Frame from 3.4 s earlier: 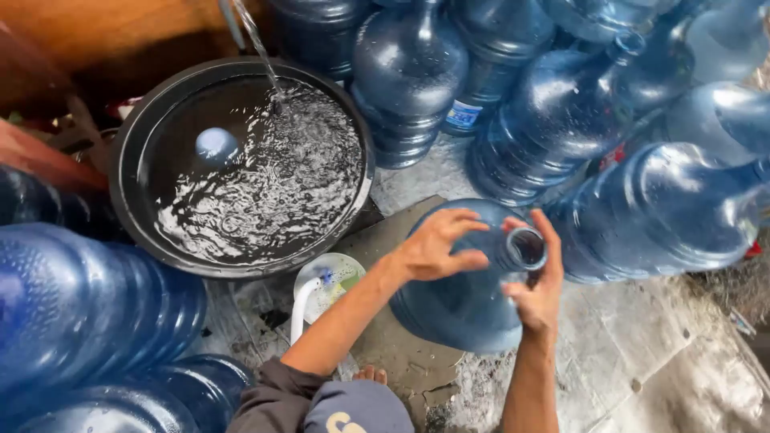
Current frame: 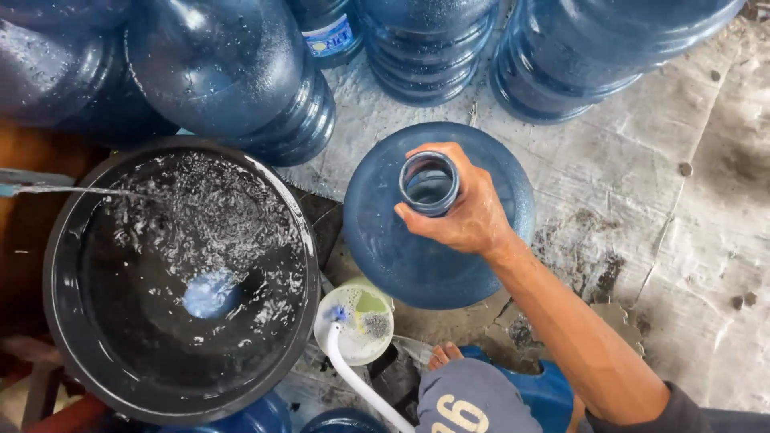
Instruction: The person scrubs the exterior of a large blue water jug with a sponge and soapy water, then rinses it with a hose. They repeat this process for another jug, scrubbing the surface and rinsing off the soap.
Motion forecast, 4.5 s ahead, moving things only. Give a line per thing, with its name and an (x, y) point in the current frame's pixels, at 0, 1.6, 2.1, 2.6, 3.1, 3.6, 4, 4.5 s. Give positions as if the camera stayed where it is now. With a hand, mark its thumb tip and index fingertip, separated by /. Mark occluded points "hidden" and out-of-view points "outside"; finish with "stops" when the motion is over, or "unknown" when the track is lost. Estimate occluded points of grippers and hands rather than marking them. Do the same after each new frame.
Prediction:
large blue water jug with red label: (438, 216) (495, 227) (512, 233) (518, 253) (522, 259) (547, 239) (560, 223) (571, 213)
small dark hand scrub brush: (377, 325) hidden (389, 349) (399, 355) outside (587, 264) (761, 306) (764, 323)
right hand: (400, 209)/(413, 161) (529, 150)/(579, 127) (554, 166)/(563, 148) (507, 211)/(537, 175) (520, 215)/(541, 177) (568, 166)/(591, 150) (561, 143)/(587, 118) (581, 123)/(610, 101)

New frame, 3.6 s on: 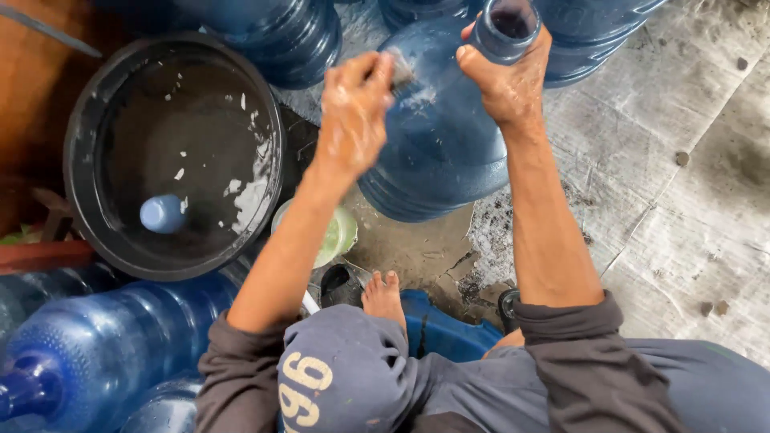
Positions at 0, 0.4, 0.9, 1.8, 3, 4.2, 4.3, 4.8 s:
large blue water jug with red label: (439, 120) (457, 112) (467, 103) (432, 136) (425, 163) (420, 169) (414, 156) (405, 152)
small dark hand scrub brush: (396, 69) (463, 63) (503, 116) (377, 102) (306, 163) (351, 144) (410, 215) (383, 196)
left hand: (386, 104)/(398, 68) (424, 105)/(415, 100) (432, 131)/(445, 100) (405, 123)/(409, 87) (370, 161)/(351, 140) (398, 152)/(401, 125) (437, 203)/(453, 177) (404, 179)/(409, 156)
right hand: (460, 48)/(476, 30) (459, 27)/(480, 4) (476, 8)/outside (470, 53)/(488, 29) (489, 97)/(504, 74) (458, 107)/(470, 83) (468, 98)/(480, 73) (425, 110)/(455, 84)

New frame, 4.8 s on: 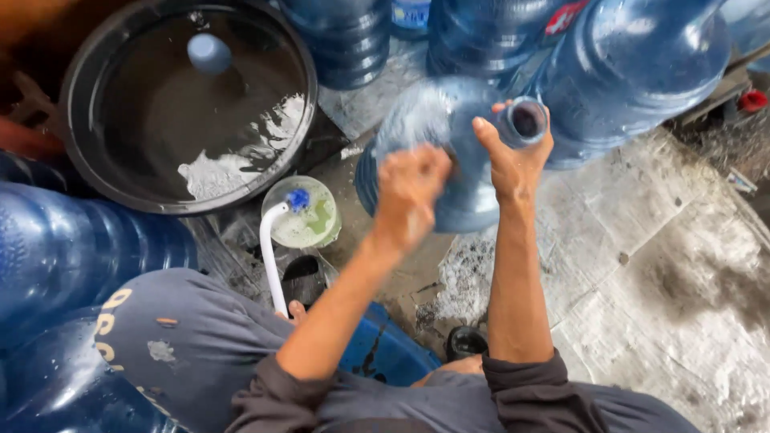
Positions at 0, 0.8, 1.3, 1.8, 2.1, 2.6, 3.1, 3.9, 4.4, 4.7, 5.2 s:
large blue water jug with red label: (443, 154) (456, 145) (450, 142) (447, 149) (437, 162) (446, 180) (460, 185) (456, 185) (451, 180) (438, 178) (416, 163)
small dark hand scrub brush: (443, 165) (405, 145) (423, 189) (409, 204) (418, 226) (410, 212) (409, 156) (407, 129) (440, 160) (418, 110) (448, 208)
left hand: (430, 179)/(444, 159) (402, 177)/(414, 146) (429, 209)/(420, 184) (413, 203)/(399, 183) (419, 227)/(406, 207) (421, 226)/(404, 201) (418, 180)/(408, 156) (412, 158)/(406, 130) (436, 178)/(441, 152) (405, 142)/(424, 126) (428, 216)/(448, 200)
right hand: (474, 124)/(504, 113) (473, 124)/(504, 122) (494, 106)/(520, 99) (498, 112)/(520, 107) (502, 119)/(532, 114) (532, 126)/(561, 126) (551, 134)/(571, 131) (539, 143)/(552, 127) (525, 129)/(539, 114) (489, 129)/(504, 116) (464, 112)/(490, 103)

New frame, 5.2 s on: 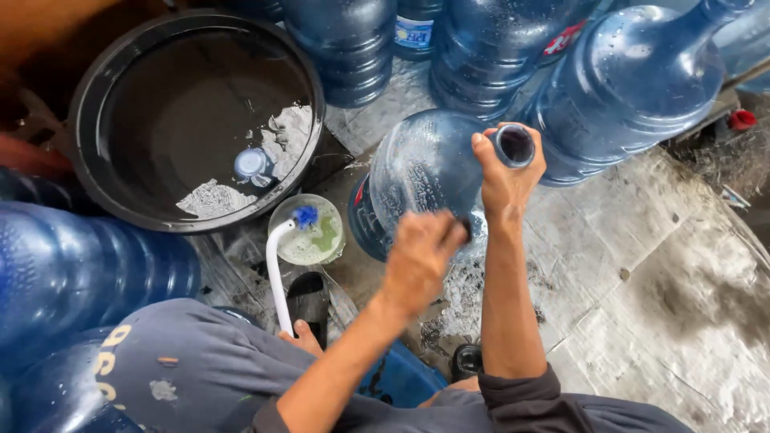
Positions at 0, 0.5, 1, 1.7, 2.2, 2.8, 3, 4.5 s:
large blue water jug with red label: (427, 186) (430, 186) (437, 193) (424, 213) (443, 208) (457, 211) (458, 199) (463, 206)
small dark hand scrub brush: (458, 231) (440, 195) (430, 206) (424, 133) (360, 175) (377, 195) (384, 203) (471, 202)
left hand: (439, 238)/(459, 223) (428, 211)/(439, 194) (420, 225)/(433, 202) (418, 156)/(428, 133) (365, 190)/(359, 175) (322, 221)/(317, 220) (378, 214)/(372, 190) (459, 213)/(463, 186)
right hand: (474, 139)/(499, 131) (466, 146)/(503, 136) (479, 168)/(510, 159) (458, 177)/(482, 164) (517, 177)/(545, 168) (543, 170)/(568, 168) (506, 165)/(538, 156) (553, 173)/(570, 160)

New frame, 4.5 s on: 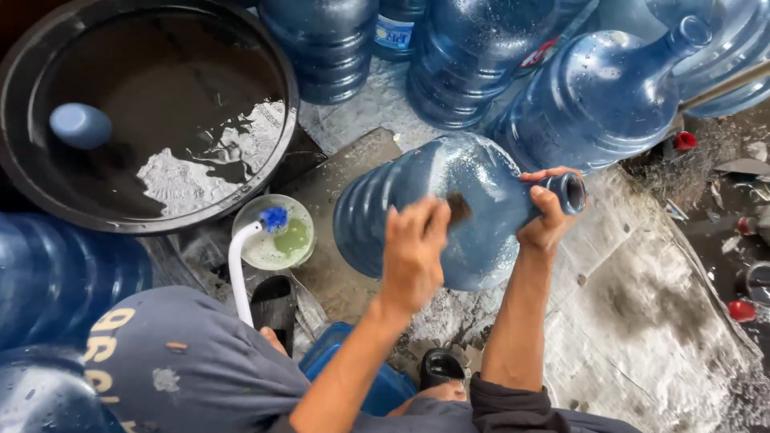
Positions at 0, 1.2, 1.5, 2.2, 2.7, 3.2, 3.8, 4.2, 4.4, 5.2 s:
large blue water jug with red label: (443, 213) (441, 210) (428, 240) (453, 229) (439, 211) (428, 197) (430, 197) (431, 199) (430, 207) (432, 219)
small dark hand scrub brush: (452, 210) (421, 226) (427, 139) (425, 205) (456, 245) (426, 182) (420, 251) (401, 224) (391, 187) (423, 235)
left hand: (439, 221)/(444, 193) (422, 237)/(416, 208) (420, 151)/(425, 133) (425, 224)/(423, 196) (451, 252)/(455, 227) (420, 210)/(426, 185) (407, 263)/(416, 236) (404, 246)/(400, 218) (396, 215)/(386, 188) (427, 258)/(422, 234)
right hand: (532, 185)/(548, 172) (524, 181)/(536, 164) (497, 214)/(501, 185) (555, 194)/(567, 180) (534, 168)/(550, 165) (493, 157)/(519, 163) (496, 176)/(515, 170) (512, 183)/(526, 172) (511, 195)/(527, 180) (522, 184)/(536, 183)

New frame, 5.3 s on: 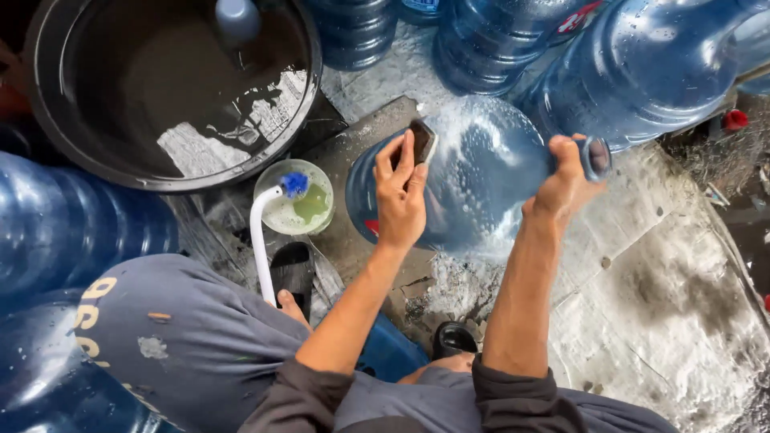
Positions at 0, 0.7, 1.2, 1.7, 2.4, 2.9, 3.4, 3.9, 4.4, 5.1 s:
large blue water jug with red label: (461, 178) (463, 158) (455, 147) (452, 160) (473, 169) (468, 177) (468, 197) (465, 190) (470, 185) (476, 176)
small dark hand scrub brush: (419, 142) (452, 197) (440, 109) (442, 108) (424, 168) (385, 179) (377, 183) (371, 166) (419, 180) (405, 192)
left hand: (433, 180)/(426, 151) (456, 208)/(446, 181) (441, 143)/(444, 114) (442, 143)/(449, 108) (440, 184)/(420, 158) (397, 197)/(376, 176) (386, 199)/(372, 183) (380, 188)/(387, 166) (401, 182)/(410, 179) (399, 210)/(398, 189)
right hand: (557, 135)/(575, 135) (569, 106)/(587, 112) (539, 100)/(556, 99) (532, 103)/(547, 104) (582, 138)/(600, 141) (589, 151)/(601, 152) (624, 166)/(616, 176) (614, 172)/(607, 173) (610, 161)/(598, 173) (609, 169)/(622, 174)

